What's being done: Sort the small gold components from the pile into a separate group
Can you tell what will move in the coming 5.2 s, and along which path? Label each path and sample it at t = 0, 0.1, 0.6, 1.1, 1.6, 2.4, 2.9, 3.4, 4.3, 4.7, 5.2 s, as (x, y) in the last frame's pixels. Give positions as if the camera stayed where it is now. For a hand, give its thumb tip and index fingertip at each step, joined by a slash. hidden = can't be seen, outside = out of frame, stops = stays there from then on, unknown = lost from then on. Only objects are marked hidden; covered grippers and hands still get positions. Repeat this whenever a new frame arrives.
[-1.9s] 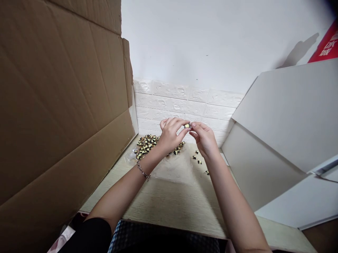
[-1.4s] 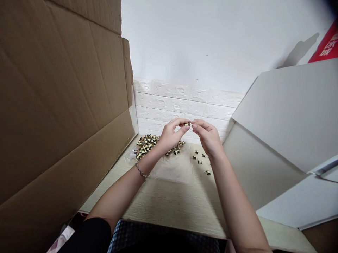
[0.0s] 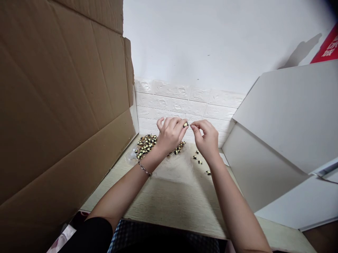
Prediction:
left hand: (187, 128)/(188, 121) (187, 129)/(189, 121) (189, 131)/(191, 125) (193, 132)/(193, 127) (191, 127)/(193, 129) (189, 125)/(191, 126) (188, 128)/(188, 123) (187, 129)/(188, 122) (190, 128)/(191, 123) stops

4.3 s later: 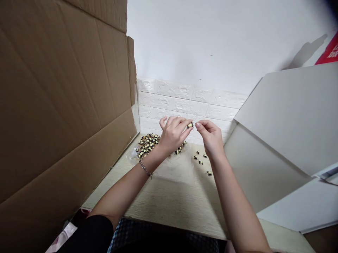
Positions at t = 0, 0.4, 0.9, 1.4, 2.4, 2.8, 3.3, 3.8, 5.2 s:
left hand: (192, 128)/(192, 123) (193, 129)/(193, 124) (192, 128)/(194, 123) (193, 124)/(195, 126) (193, 126)/(193, 129) (194, 127)/(193, 129) (192, 125)/(192, 128) (192, 123)/(194, 129) (199, 132)/(199, 127)

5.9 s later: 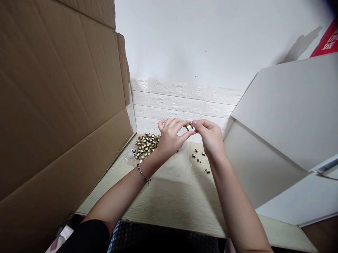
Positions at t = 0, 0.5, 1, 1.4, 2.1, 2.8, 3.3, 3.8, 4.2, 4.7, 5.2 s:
left hand: (194, 131)/(192, 126) (189, 126)/(188, 122) (192, 130)/(191, 125) (193, 131)/(193, 126) (191, 135)/(190, 131) (191, 130)/(192, 126) stops
right hand: (194, 121)/(193, 127) (193, 122)/(192, 125) (196, 121)/(194, 125) (196, 123)/(195, 126) (193, 125)/(192, 130) (194, 125)/(193, 127) (196, 128)/(194, 129) stops

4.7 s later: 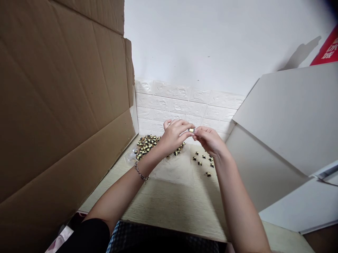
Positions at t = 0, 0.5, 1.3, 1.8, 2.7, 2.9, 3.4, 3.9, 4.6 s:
left hand: (193, 133)/(196, 129) (196, 133)/(196, 132) (189, 137)/(190, 135) (190, 129)/(191, 125) (195, 132)/(195, 127) (195, 132)/(196, 127) (194, 132)/(195, 127) (194, 132)/(196, 126) (189, 122)/(192, 127)
right hand: (194, 131)/(195, 135) (196, 132)/(197, 136) (194, 132)/(193, 137) (195, 126)/(193, 128) (196, 128)/(196, 130) (195, 128)/(195, 131) (195, 128)/(196, 132) stops

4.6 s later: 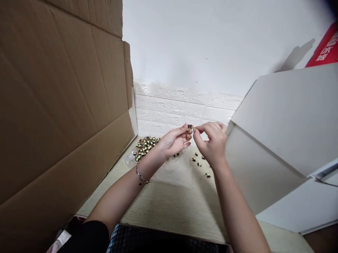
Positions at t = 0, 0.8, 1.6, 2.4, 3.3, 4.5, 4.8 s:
left hand: (188, 123)/(191, 129) (188, 126)/(189, 130) (189, 128)/(189, 130) (193, 131)/(193, 124) (192, 130)/(191, 125) (187, 132)/(188, 129) (185, 131)/(187, 128)
right hand: (196, 130)/(196, 134) (195, 129)/(191, 129) (193, 129)/(191, 130) (195, 130)/(192, 132) (194, 126)/(192, 127) (189, 129)/(188, 131) (188, 130)/(186, 131)

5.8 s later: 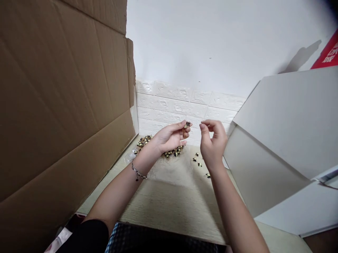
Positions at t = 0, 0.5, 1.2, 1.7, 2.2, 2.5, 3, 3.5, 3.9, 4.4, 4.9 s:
small gold and black component: (188, 124) (189, 127) (189, 129) (189, 131) (190, 129) (185, 127) (189, 130) (188, 126) (188, 125) (191, 127) (193, 132)
left hand: (187, 122)/(190, 129) (189, 123)/(190, 129) (189, 127)/(190, 130) (190, 129)/(190, 131) (191, 128)/(190, 130) (189, 129)/(186, 126) (190, 133)/(191, 130) (191, 130)/(191, 125) (193, 129)/(192, 124) (191, 124)/(192, 128) (192, 129)/(193, 133)
right hand: (204, 125)/(201, 124) (196, 129)/(192, 128) (195, 130)/(191, 129) (194, 132)/(191, 131) (195, 131)/(190, 130) (194, 130)/(193, 123) (194, 129)/(191, 131) (196, 128)/(193, 130) (196, 128)/(192, 131) (198, 127)/(195, 130) (201, 128)/(199, 131)

